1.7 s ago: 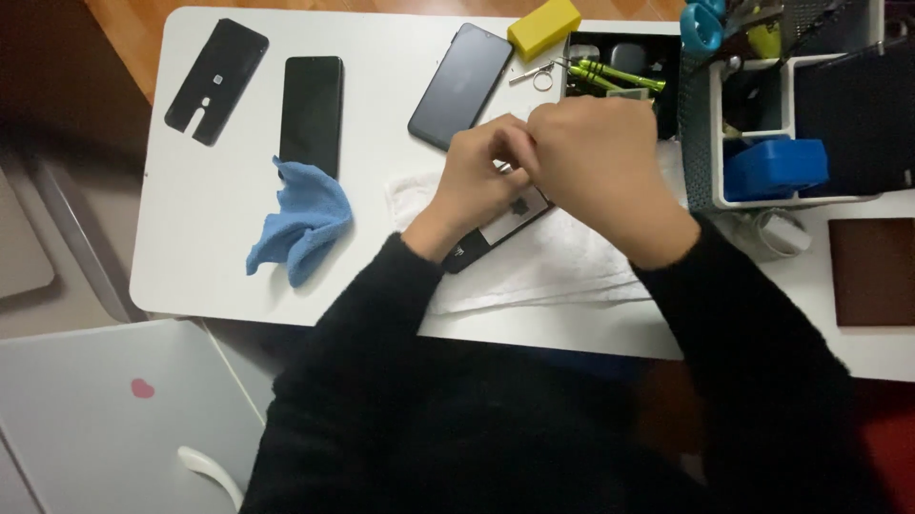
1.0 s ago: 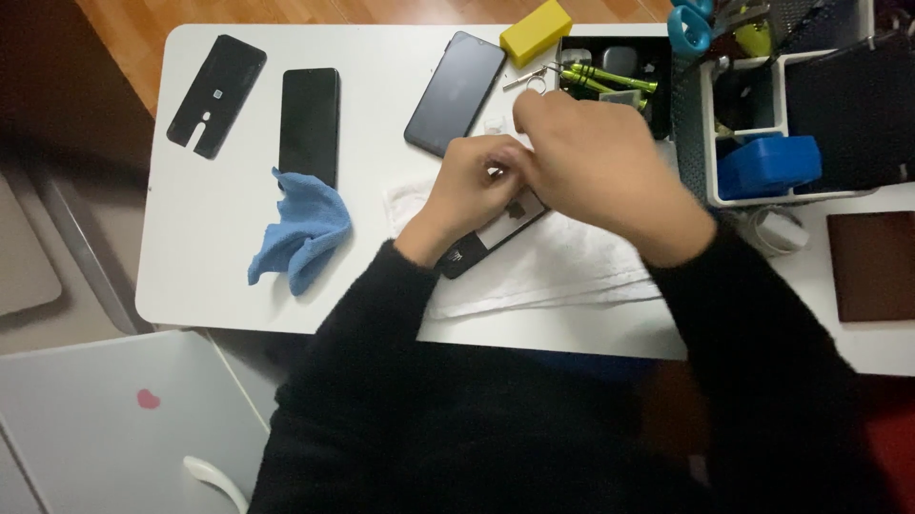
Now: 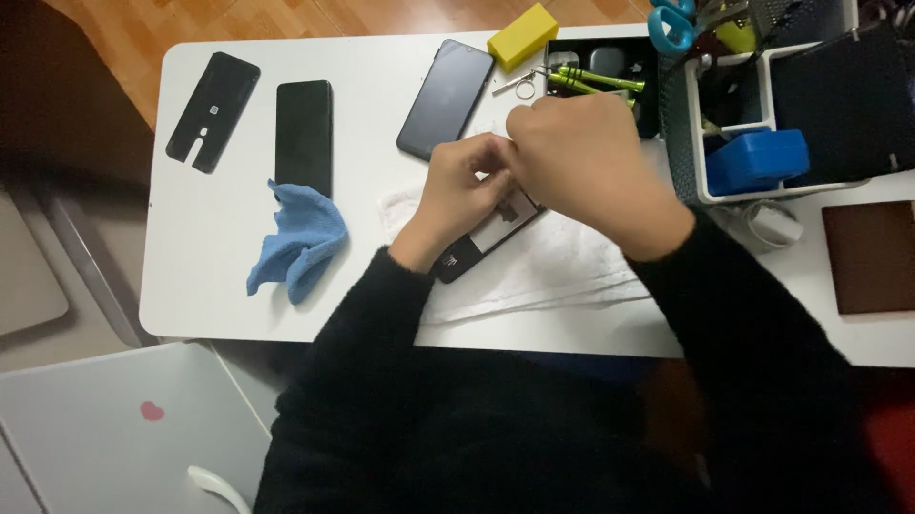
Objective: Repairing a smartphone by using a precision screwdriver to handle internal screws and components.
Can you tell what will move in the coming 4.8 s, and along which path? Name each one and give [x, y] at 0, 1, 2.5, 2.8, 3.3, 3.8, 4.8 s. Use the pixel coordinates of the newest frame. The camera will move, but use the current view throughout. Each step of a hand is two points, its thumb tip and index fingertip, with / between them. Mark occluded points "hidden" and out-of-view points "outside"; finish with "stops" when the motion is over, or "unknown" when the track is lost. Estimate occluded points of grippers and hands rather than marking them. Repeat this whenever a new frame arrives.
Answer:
opened smartphone with exposed internals: [490, 233] [490, 233] [490, 233] [490, 233] [505, 207] [504, 227] [508, 244]
red precision screwdriver: hidden hidden hidden [510, 144] [550, 105] [639, 139] [662, 140]
left hand: [504, 173]/[512, 176] [523, 172]/[522, 168] [508, 168]/[524, 169] [513, 173]/[515, 173] [532, 249]/[484, 199] [507, 269]/[517, 190] [495, 283]/[515, 221]
right hand: [501, 138]/[537, 143] [528, 145]/[542, 149] [528, 148]/[539, 156] [506, 142]/[533, 157] [529, 82]/[568, 94] [653, 106]/[648, 127] [673, 118]/[642, 130]

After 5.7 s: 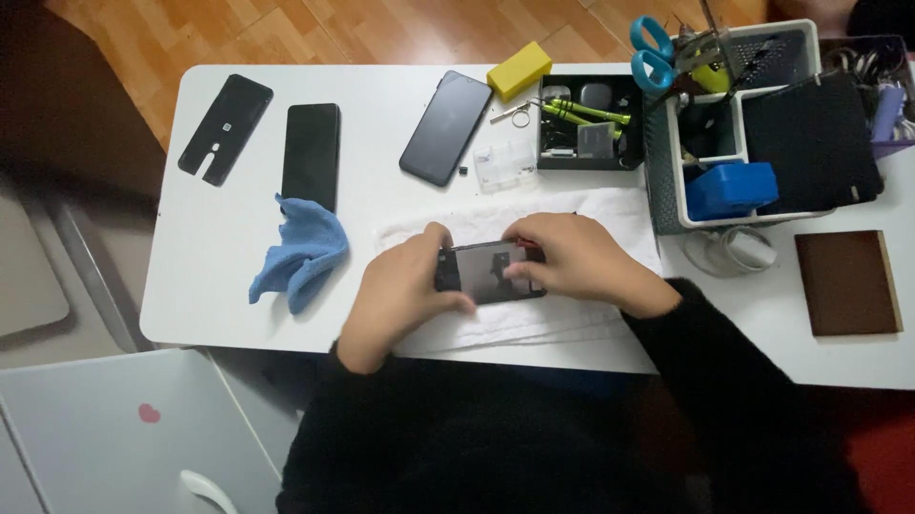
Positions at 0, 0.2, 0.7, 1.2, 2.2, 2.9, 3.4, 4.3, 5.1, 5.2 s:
red precision screwdriver: [528, 244] [537, 235] [533, 237] [593, 171] [567, 179] [583, 184] [587, 187] [587, 189] [576, 196] [574, 198]
left hand: [471, 316]/[446, 254] [426, 255]/[431, 231] [500, 181]/[491, 172] [496, 233]/[497, 233] [507, 204]/[513, 174] [526, 211]/[522, 189] [524, 199]/[525, 191] [527, 205]/[529, 197] [527, 254]/[523, 213] [527, 255]/[523, 214]
right hand: [510, 275]/[507, 245] [514, 257]/[517, 249] [491, 254]/[491, 247] [574, 176]/[563, 179] [547, 172]/[550, 163] [598, 168]/[581, 178] [603, 172]/[581, 178] [604, 171]/[581, 184] [575, 177]/[571, 196] [568, 178]/[567, 197]

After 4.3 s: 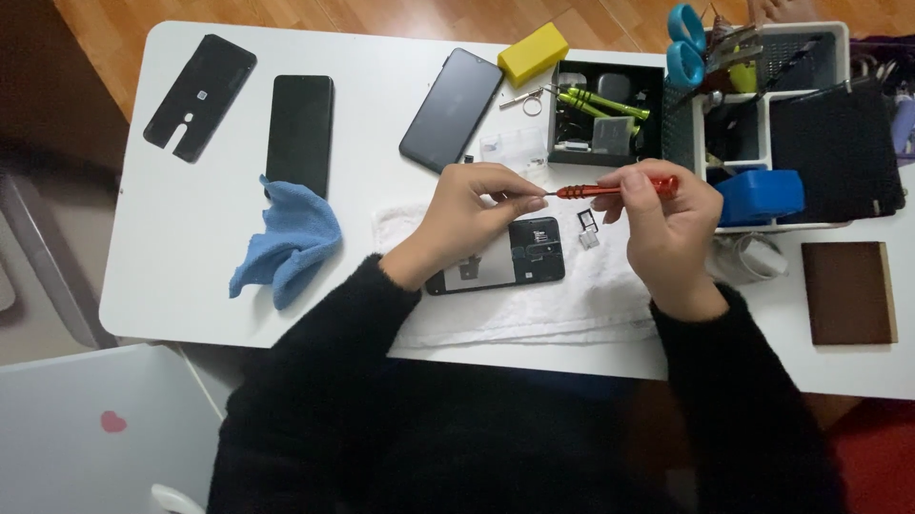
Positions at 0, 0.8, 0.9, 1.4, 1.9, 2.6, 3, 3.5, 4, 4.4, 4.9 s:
opened smartphone with exposed internals: [495, 258] [496, 265] [496, 266] [496, 266] [498, 270] [498, 270] [498, 270] [498, 270] [498, 270] [518, 256] [514, 242]
red precision screwdriver: [612, 188] [598, 195] [594, 196] [586, 196] [590, 201] [581, 201] [580, 199] [575, 190] [588, 198] [603, 184] [577, 176]
left hand: [544, 202]/[547, 193] [537, 253]/[534, 208] [537, 254]/[533, 210] [537, 252]/[532, 209] [568, 229]/[570, 199] [560, 219]/[571, 211] [567, 219]/[569, 210] [570, 222]/[582, 201] [563, 217]/[578, 216] [525, 298]/[529, 220] [524, 274]/[518, 204]
right hand: [634, 170]/[604, 182] [600, 175]/[590, 195] [591, 175]/[585, 195] [578, 177]/[577, 194] [561, 189]/[583, 211] [551, 206]/[559, 172] [557, 200]/[577, 189] [557, 194]/[561, 183] [568, 209]/[566, 193] [595, 163]/[597, 178] [563, 174]/[564, 168]

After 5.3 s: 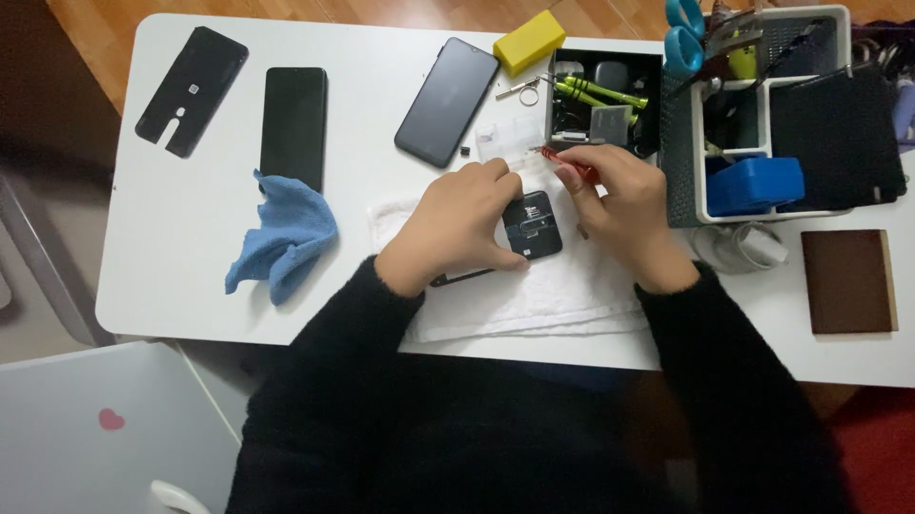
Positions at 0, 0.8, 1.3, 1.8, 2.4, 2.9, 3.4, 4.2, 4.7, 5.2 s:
red precision screwdriver: [572, 166] [573, 164] [584, 162] [606, 161] [616, 162] [621, 166] [622, 166] [620, 168] [616, 174] [596, 195]
left hand: [522, 263]/[517, 194] [520, 262]/[513, 195] [524, 245]/[507, 183] [527, 179]/[545, 159] [540, 185]/[535, 180] [545, 192]/[540, 182] [544, 191]/[539, 182] [543, 190]/[539, 180] [550, 199]/[544, 193] [531, 254]/[531, 186]
right hand: [557, 162]/[558, 156] [558, 161]/[560, 154] [583, 155]/[582, 151] [645, 137]/[616, 149] [646, 139]/[631, 146] [656, 148]/[635, 152] [658, 149]/[635, 153] [656, 157]/[635, 156] [635, 160]/[620, 165] [594, 171]/[596, 191]

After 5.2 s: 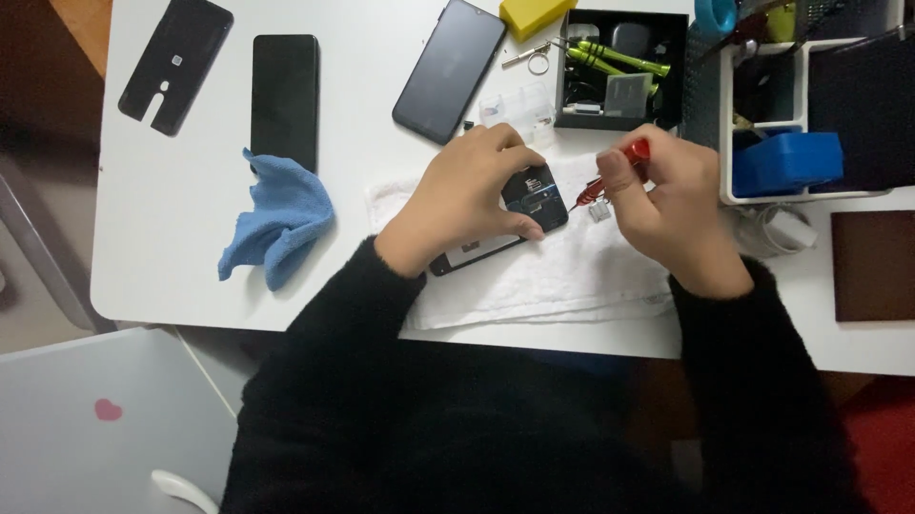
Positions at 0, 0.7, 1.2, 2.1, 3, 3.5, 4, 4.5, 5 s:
red precision screwdriver: [609, 176] [600, 181] [599, 182] [609, 186] [603, 202] [597, 201] [597, 202] [621, 141] [590, 139]
left hand: [537, 238]/[538, 164] [538, 235]/[536, 163] [539, 237]/[535, 163] [591, 226]/[602, 200] [583, 216]/[587, 217] [583, 217]/[595, 211] [590, 216]/[579, 216] [512, 151]/[519, 115] [514, 156]/[522, 133]
right hand: [607, 149]/[609, 170] [592, 154]/[593, 170] [585, 160]/[590, 178] [581, 191]/[596, 187] [579, 216]/[569, 207] [569, 228]/[569, 203] [559, 209]/[584, 201] [617, 139]/[609, 136] [586, 145]/[578, 128]

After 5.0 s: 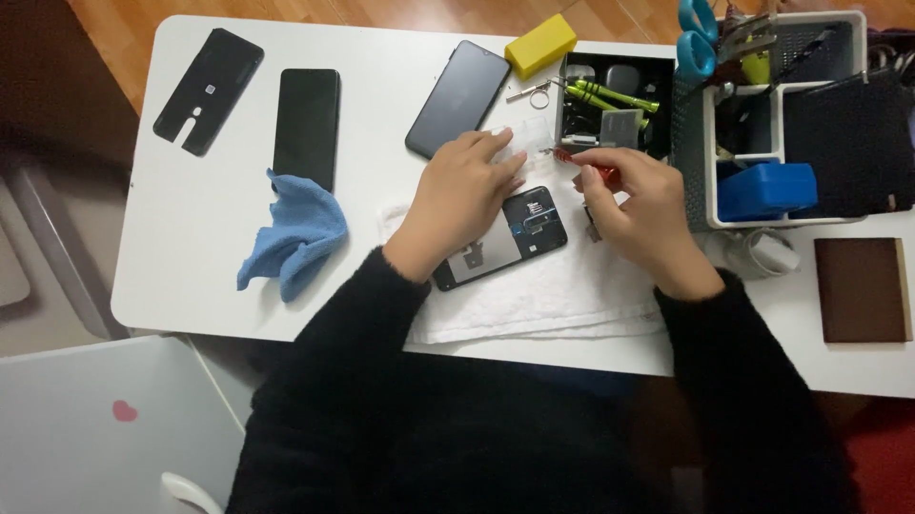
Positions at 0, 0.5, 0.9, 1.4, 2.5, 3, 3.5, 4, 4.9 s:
red precision screwdriver: [586, 166] [586, 166] [586, 166] [591, 163] [623, 175] [619, 177] [599, 193] [602, 191] [633, 190]
left hand: [517, 180]/[524, 159] [514, 179]/[523, 159] [516, 178]/[523, 161] [512, 180]/[524, 157] [552, 188]/[552, 177] [550, 190]/[552, 179] [541, 193]/[545, 186] [539, 195]/[549, 182] [562, 211]/[542, 207]
right hand: [583, 171]/[575, 156] [581, 170]/[575, 156] [581, 171]/[573, 156] [595, 163]/[585, 155] [650, 158]/[630, 167] [640, 160]/[620, 167] [609, 184]/[594, 186] [613, 179]/[596, 191] [668, 169]/[645, 185]

